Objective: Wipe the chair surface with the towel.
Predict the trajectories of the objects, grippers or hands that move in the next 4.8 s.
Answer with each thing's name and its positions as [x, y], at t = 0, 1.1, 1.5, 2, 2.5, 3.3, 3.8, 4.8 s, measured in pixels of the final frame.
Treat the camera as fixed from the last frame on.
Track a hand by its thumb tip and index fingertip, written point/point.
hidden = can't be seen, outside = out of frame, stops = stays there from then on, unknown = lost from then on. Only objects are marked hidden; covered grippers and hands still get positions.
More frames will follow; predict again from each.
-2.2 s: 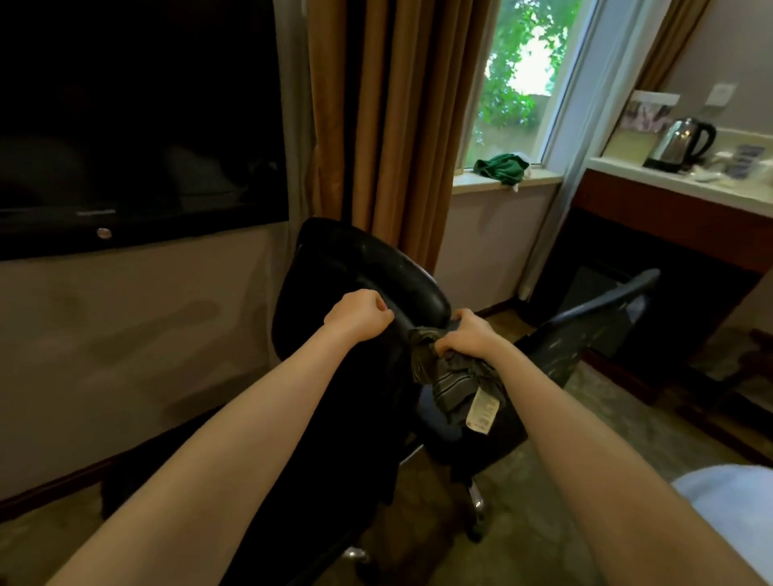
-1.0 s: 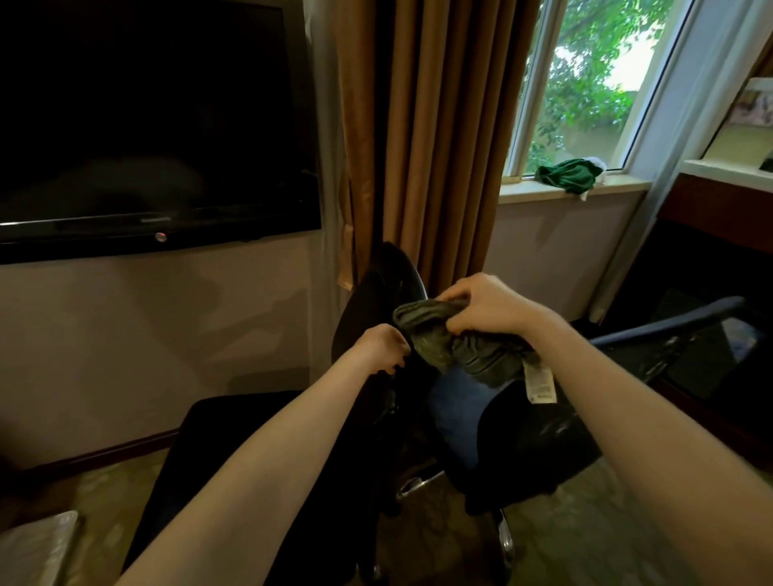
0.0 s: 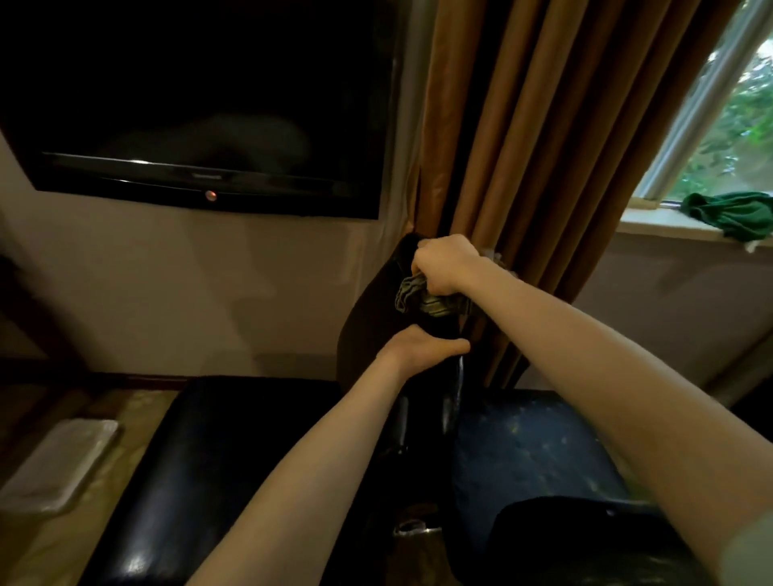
gray striped towel: [435, 296] [437, 313] [401, 358] [392, 456] outside outside outside outside
black office chair: [380, 435] [342, 489] [298, 532] outside outside outside outside outside
left hand: [480, 343]/[443, 335] [423, 438]/[391, 414] [369, 488]/[351, 452] outside/[178, 539] outside/[59, 557] outside outside outside
right hand: [429, 275]/[412, 266] [430, 309]/[417, 284] [401, 357]/[385, 338] [386, 444]/[388, 391] outside outside outside outside

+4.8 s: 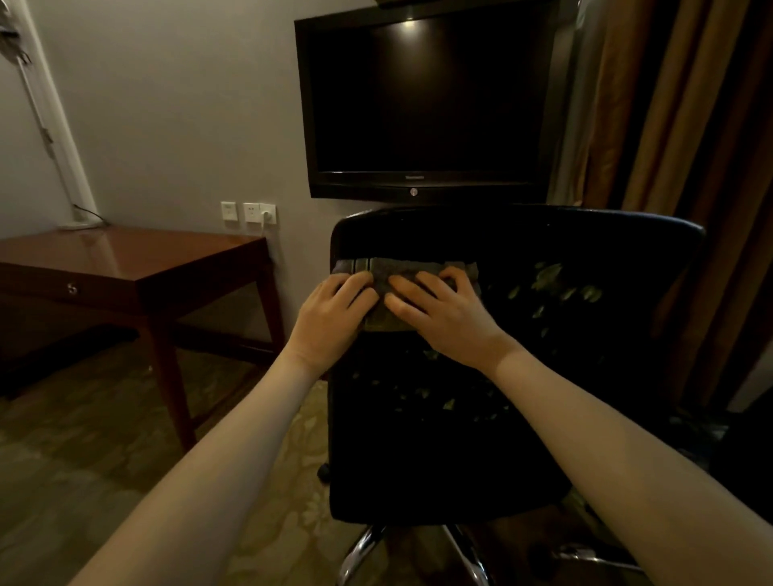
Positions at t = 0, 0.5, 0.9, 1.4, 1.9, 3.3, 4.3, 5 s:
gray striped towel: [399, 290] [392, 342] [444, 247] [432, 359] [533, 223] [489, 178] [427, 341] [506, 347]
left hand: [367, 300]/[374, 292] [356, 366]/[373, 336] [417, 269]/[423, 240] [393, 390]/[423, 355] [506, 238]/[522, 203] [422, 165]/[430, 147] [416, 345]/[423, 305] [454, 371]/[489, 347]
right hand: [414, 315]/[392, 291] [406, 363]/[379, 335] [460, 262]/[440, 240] [454, 382]/[433, 351] [550, 239]/[542, 200] [511, 177]/[515, 171] [457, 344]/[430, 307] [525, 369]/[509, 332]

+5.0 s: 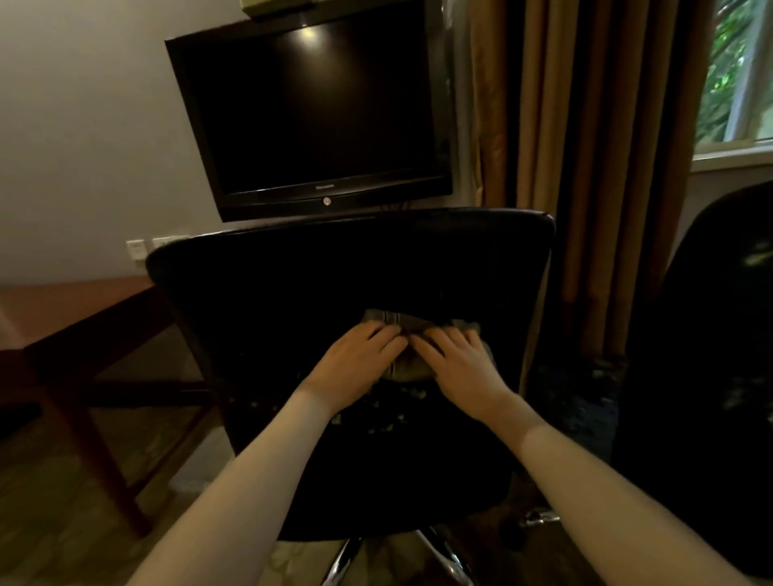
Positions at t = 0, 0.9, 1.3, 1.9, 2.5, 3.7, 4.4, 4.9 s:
gray striped towel: [413, 346] [458, 329] [490, 325] [494, 349] [461, 423] [422, 402] [406, 437] [406, 479]
left hand: [368, 380]/[396, 349] [429, 337]/[448, 326] [466, 331]/[483, 319] [454, 367]/[481, 348] [426, 439]/[454, 417] [388, 414]/[407, 401] [364, 469]/[391, 442] [372, 485]/[396, 462]
right hand: [435, 363]/[414, 331] [470, 347]/[457, 312] [507, 339]/[494, 300] [497, 371]/[498, 336] [468, 442]/[458, 397] [446, 395]/[426, 373] [423, 430]/[411, 416] [435, 501]/[407, 455]

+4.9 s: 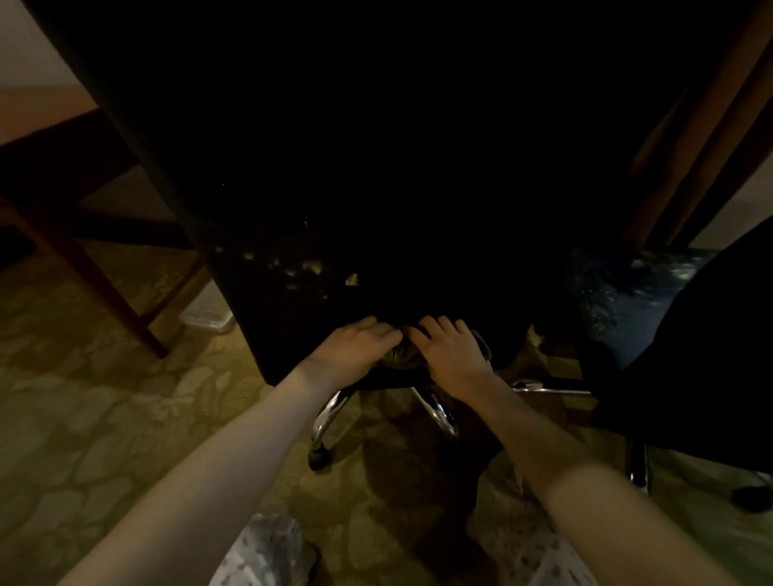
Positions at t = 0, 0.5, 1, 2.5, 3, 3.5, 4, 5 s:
gray striped towel: [408, 348] [332, 232] [345, 339] [207, 232] [268, 295] [332, 373] [361, 345] [651, 88]
black office chair: [380, 203] [380, 203] [380, 203] [380, 203] [380, 203] [380, 203] [380, 203] [392, 258]
left hand: [370, 350]/[399, 330] [268, 246]/[294, 227] [309, 333]/[332, 303] [152, 258]/[169, 227] [227, 315]/[242, 300] [295, 366]/[322, 337] [314, 324]/[354, 288] [616, 10]/outside
right hand: [436, 371]/[412, 324] [370, 230]/[340, 202] [367, 326]/[341, 296] [257, 238]/[237, 221] [317, 302]/[279, 280] [383, 413]/[351, 377] [415, 398]/[380, 339] [715, 28]/outside

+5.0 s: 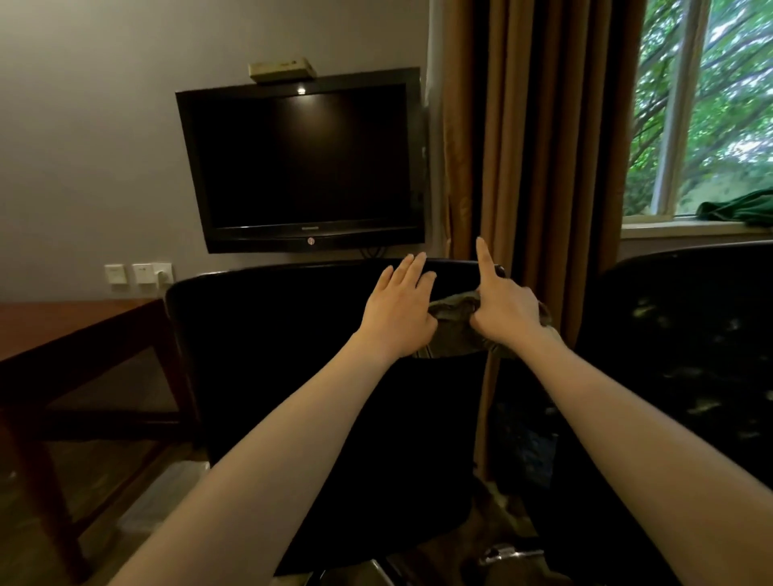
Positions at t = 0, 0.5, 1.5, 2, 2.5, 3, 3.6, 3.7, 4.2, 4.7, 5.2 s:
gray striped towel: [460, 325] [441, 338] [369, 363] [406, 365] [655, 371] [713, 354] [662, 338] [648, 333] [593, 326] [585, 320] [582, 235]
black office chair: [350, 417] [350, 417] [316, 418] [303, 423] [370, 376] stops
black office chair: [688, 399] [688, 399] [688, 399] [688, 399] [688, 399] [730, 418] [714, 412] [700, 408] [684, 396] [664, 386] [664, 386]
left hand: [430, 305]/[435, 261] [398, 312]/[414, 255] [330, 334]/[314, 259] [368, 305]/[373, 244] [602, 302]/[604, 270] [612, 279]/[635, 239] [595, 267]/[610, 243] [578, 268]/[595, 241] [537, 271]/[553, 243] [551, 309]/[549, 261] [534, 260]/[538, 228]
right hand: [475, 304]/[483, 233] [441, 313]/[452, 249] [378, 336]/[372, 266] [424, 342]/[406, 265] [677, 346]/[688, 257] [724, 317]/[731, 227] [682, 302]/[698, 234] [669, 303]/[681, 235] [608, 295]/[625, 232] [590, 290]/[599, 233] [606, 236]/[586, 210]

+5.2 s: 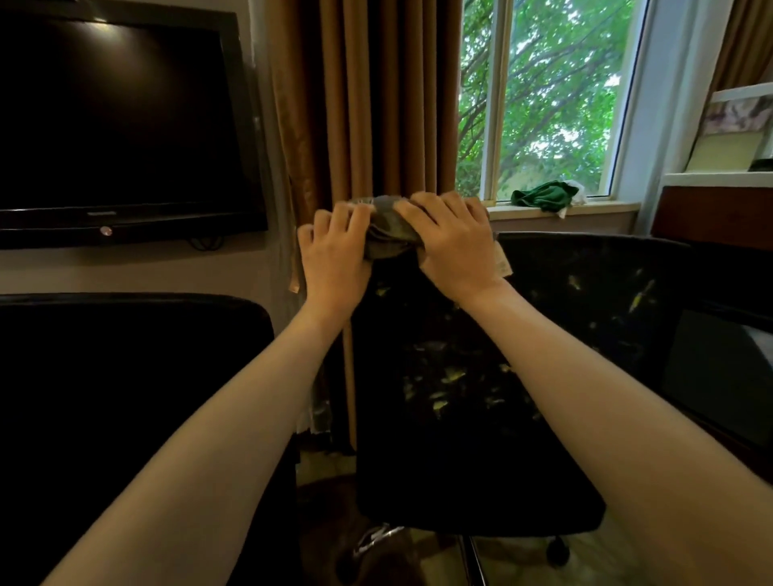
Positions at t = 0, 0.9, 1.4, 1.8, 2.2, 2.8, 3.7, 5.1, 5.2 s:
gray striped towel: [403, 230] [409, 342] [419, 246] [429, 336] [455, 250] [465, 303] [519, 326] [642, 290] [621, 309]
left hand: [361, 256]/[361, 221] [378, 365]/[381, 345] [378, 267]/[389, 227] [397, 341]/[417, 313] [410, 275]/[431, 237] [423, 315]/[443, 283] [484, 322]/[505, 294] [606, 295]/[610, 295] [581, 315]/[600, 307]
right hand: [425, 231]/[404, 203] [416, 350]/[399, 341] [433, 241]/[422, 233] [454, 360]/[432, 335] [476, 252]/[461, 237] [486, 305]/[470, 290] [544, 332]/[526, 312] [638, 320]/[652, 278] [623, 339]/[631, 301]

